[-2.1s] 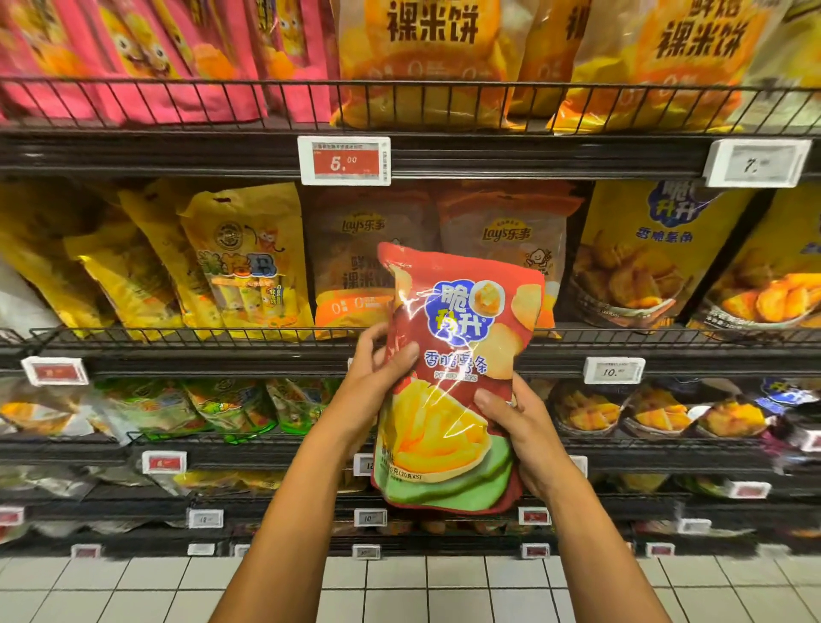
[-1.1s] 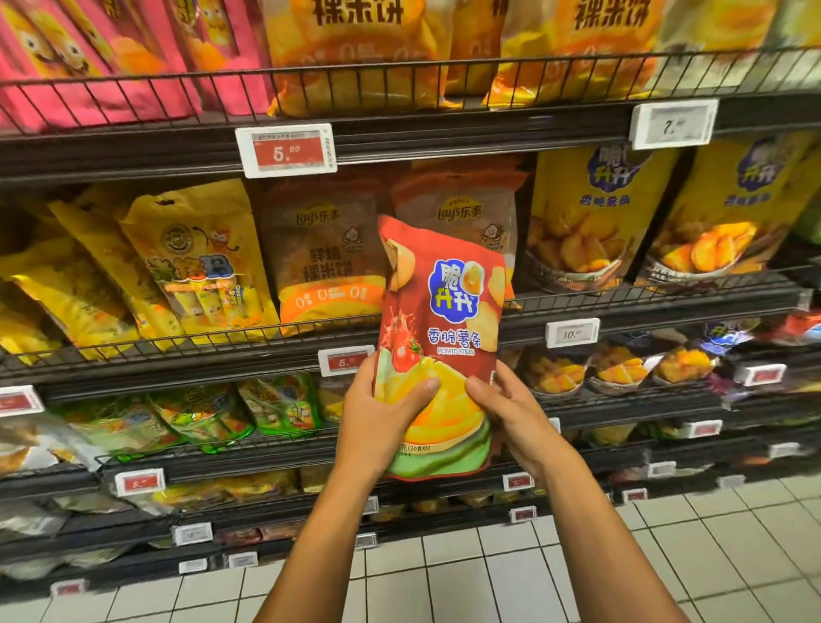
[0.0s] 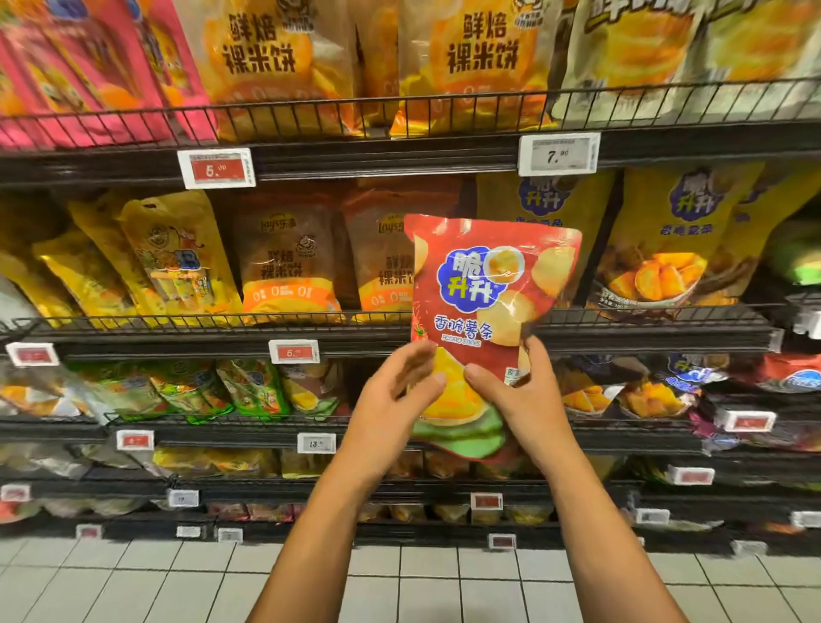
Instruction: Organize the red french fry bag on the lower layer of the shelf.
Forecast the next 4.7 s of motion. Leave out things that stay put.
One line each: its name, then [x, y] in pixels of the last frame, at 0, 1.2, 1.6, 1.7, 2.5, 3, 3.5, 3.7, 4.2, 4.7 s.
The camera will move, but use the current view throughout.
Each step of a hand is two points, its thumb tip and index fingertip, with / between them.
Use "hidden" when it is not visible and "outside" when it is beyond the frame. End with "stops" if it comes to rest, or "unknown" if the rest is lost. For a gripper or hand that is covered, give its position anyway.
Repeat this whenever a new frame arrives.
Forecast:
red french fry bag: [477, 337] [375, 351] [361, 352] [359, 351] [371, 351] [367, 352] [340, 343] [359, 348] [404, 360] [388, 356]
left hand: [454, 375]/[435, 338] [343, 354]/[364, 349] [332, 354]/[353, 349] [332, 354]/[353, 347] [351, 400]/[358, 364] [354, 391]/[362, 363] [357, 375]/[344, 349] [344, 362]/[349, 348] [336, 369]/[333, 349] [338, 391]/[352, 365]
right hand: [466, 373]/[492, 333] [408, 366]/[406, 346] [398, 368]/[395, 346] [396, 368]/[395, 345] [384, 390]/[403, 348] [390, 377]/[397, 351] [365, 383]/[386, 338] [353, 379]/[379, 347] [401, 396]/[409, 371] [402, 387]/[409, 359]

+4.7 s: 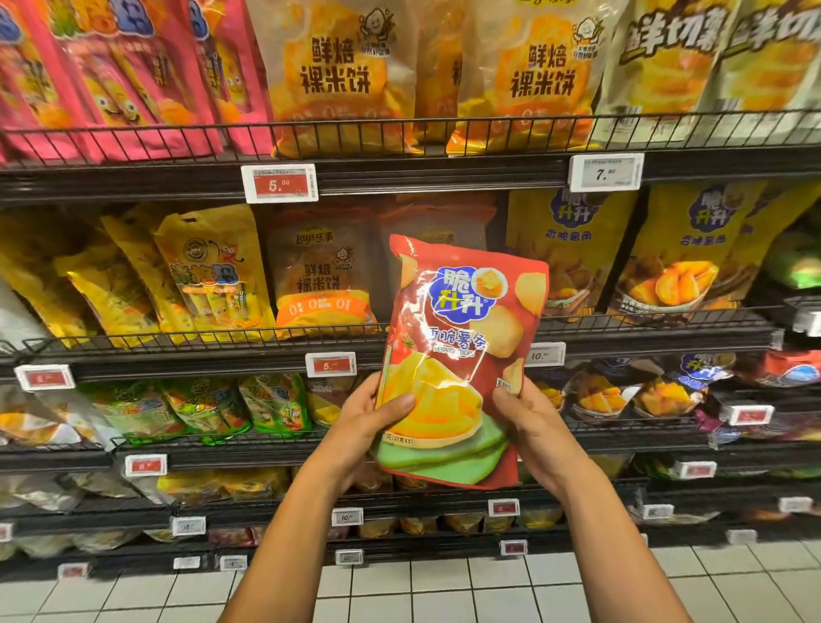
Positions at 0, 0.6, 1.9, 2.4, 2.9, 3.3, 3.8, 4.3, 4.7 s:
red french fry bag: [458, 364] [453, 367] [448, 365] [447, 342] [439, 342] [444, 337] [445, 346] [448, 349] [444, 337]
left hand: [417, 400]/[414, 375] [419, 408]/[409, 371] [410, 355]/[415, 352] [393, 304]/[418, 326] [396, 305]/[415, 323] [407, 350]/[411, 324] [414, 371]/[412, 333] [421, 378]/[415, 339] [445, 364]/[422, 326]
right hand: [486, 393]/[472, 366] [466, 421]/[487, 367] [483, 354]/[480, 363] [492, 329]/[473, 329] [486, 329]/[465, 328] [475, 360]/[466, 341] [473, 376]/[467, 350] [474, 368]/[472, 342] [481, 353]/[483, 335]

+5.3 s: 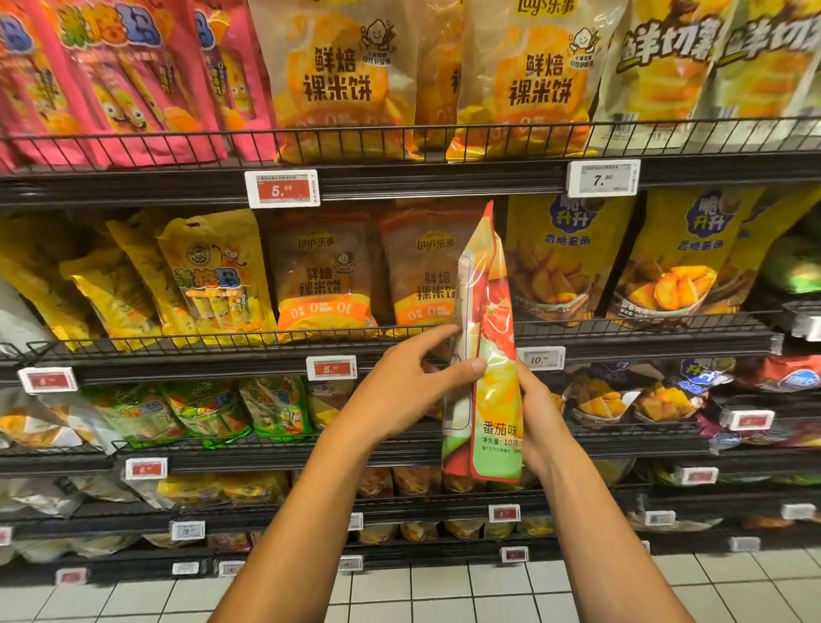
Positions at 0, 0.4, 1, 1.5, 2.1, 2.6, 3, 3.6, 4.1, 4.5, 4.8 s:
red french fry bag: [485, 349] [463, 356] [447, 365] [469, 349] [411, 377] [410, 376] [421, 367] [443, 370] [431, 375] [416, 396] [414, 441]
left hand: [484, 360]/[468, 320] [463, 377]/[453, 343] [428, 380]/[417, 350] [453, 367]/[424, 331] [405, 392]/[412, 369] [400, 399]/[415, 374] [412, 347]/[419, 338] [385, 380]/[378, 362] [368, 387]/[372, 366] [360, 422]/[354, 379] [362, 469]/[359, 437]
right hand: [503, 353]/[472, 354] [485, 356]/[490, 345] [475, 364]/[468, 346] [467, 356]/[484, 337] [475, 367]/[470, 348] [467, 371]/[462, 356] [439, 375]/[431, 360] [445, 418]/[445, 385] [432, 384]/[447, 370] [412, 415]/[429, 383] [420, 459]/[428, 434]

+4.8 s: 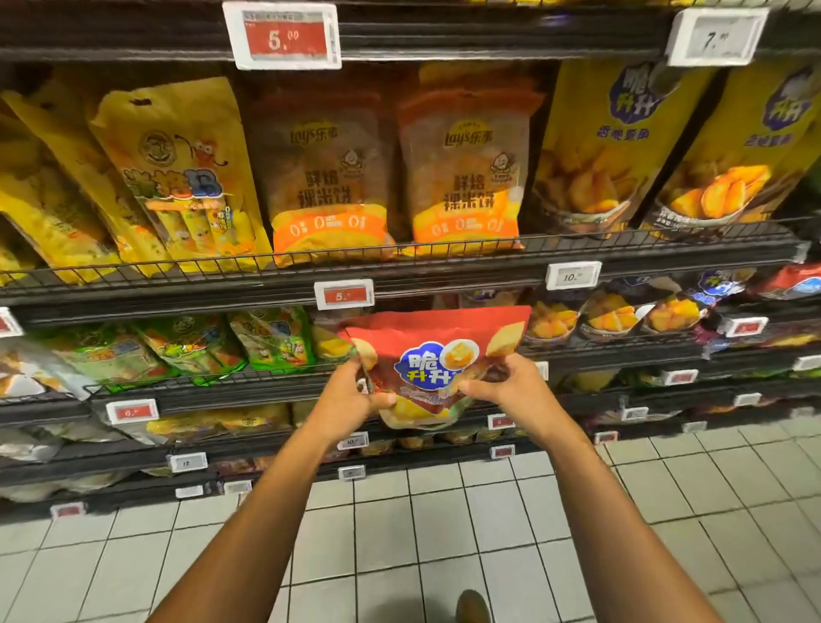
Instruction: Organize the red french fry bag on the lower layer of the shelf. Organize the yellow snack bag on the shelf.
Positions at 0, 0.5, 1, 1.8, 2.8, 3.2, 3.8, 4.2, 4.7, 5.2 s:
red french fry bag: [431, 366] [424, 336] [409, 326] [411, 325] [419, 323] [390, 332] stops
yellow snack bag: [186, 176] [186, 176] [186, 176] [186, 176] [186, 176] [186, 176] [186, 176] [186, 176] [191, 196] [161, 200]
left hand: [395, 402]/[386, 370] [388, 352]/[382, 342] [392, 351]/[383, 336] [396, 328]/[375, 329] [365, 355]/[360, 348] [292, 359]/[290, 349] [38, 296]/[45, 284] [93, 230]/[89, 207] [130, 230]/[116, 197] [145, 242]/[124, 197]
right hand: [460, 389]/[463, 362] [454, 344]/[456, 330] [437, 328]/[437, 320] [445, 313]/[448, 326] [437, 333]/[439, 329] [374, 328]/[365, 324] [203, 248]/[197, 238] [223, 203]/[263, 174] [194, 217]/[208, 191] [173, 205]/[155, 169]

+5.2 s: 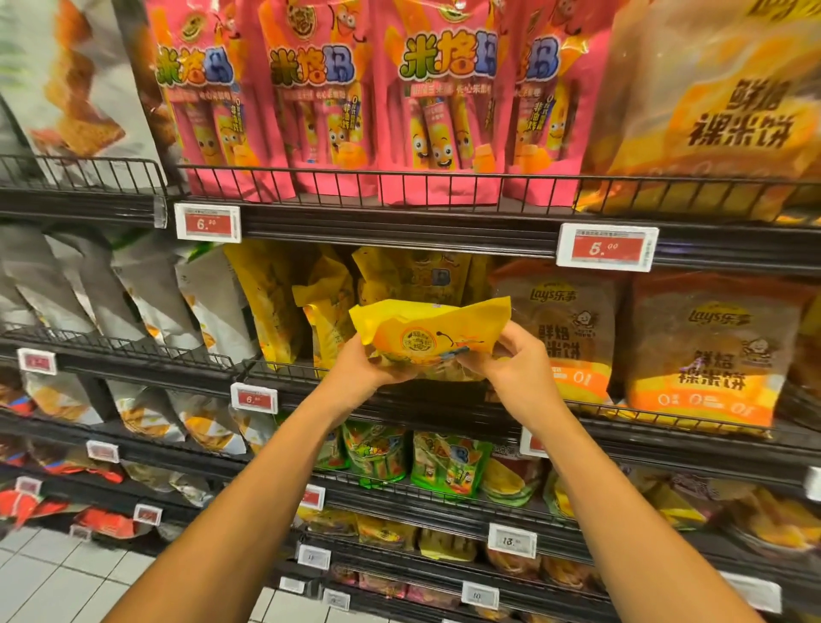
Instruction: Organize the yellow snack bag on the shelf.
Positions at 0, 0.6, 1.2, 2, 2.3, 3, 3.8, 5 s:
yellow snack bag: [432, 338] [400, 326] [357, 334] [367, 390] [409, 414] [496, 443] [496, 419] [365, 369]
left hand: [417, 372]/[405, 330] [370, 334]/[360, 318] [297, 334]/[321, 321] [311, 415]/[311, 375] [352, 437]/[345, 399] [491, 505]/[463, 442] [462, 476]/[433, 399] [336, 415]/[364, 394]
right hand: [456, 351]/[459, 325] [409, 357]/[416, 332] [348, 379]/[365, 353] [368, 442]/[395, 412] [426, 460]/[436, 433] [545, 495]/[516, 473] [538, 481]/[527, 448] [358, 456]/[371, 405]

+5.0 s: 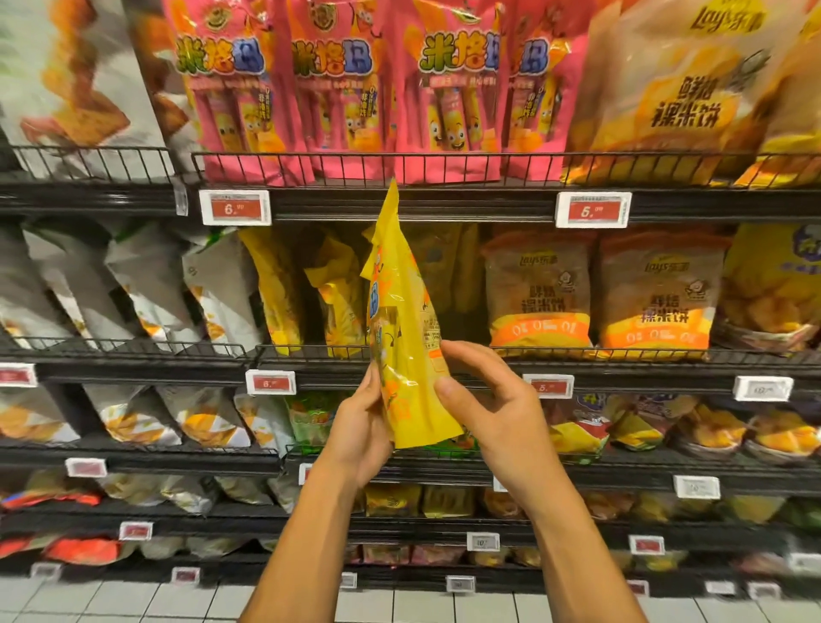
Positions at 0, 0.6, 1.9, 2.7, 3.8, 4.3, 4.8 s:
yellow snack bag: [408, 328] [437, 351] [454, 362] [440, 347] [455, 367] [444, 349] [450, 349]
left hand: [381, 374]/[401, 354] [406, 380]/[379, 336] [416, 381]/[405, 338] [404, 375]/[387, 344] [397, 337]/[418, 339] [418, 358]/[413, 333] [429, 386]/[417, 343]
right hand: [440, 385]/[436, 347] [449, 406]/[456, 372] [469, 392]/[472, 353] [496, 372]/[481, 350] [495, 351]/[478, 350] [491, 367]/[477, 344] [471, 389]/[479, 346]

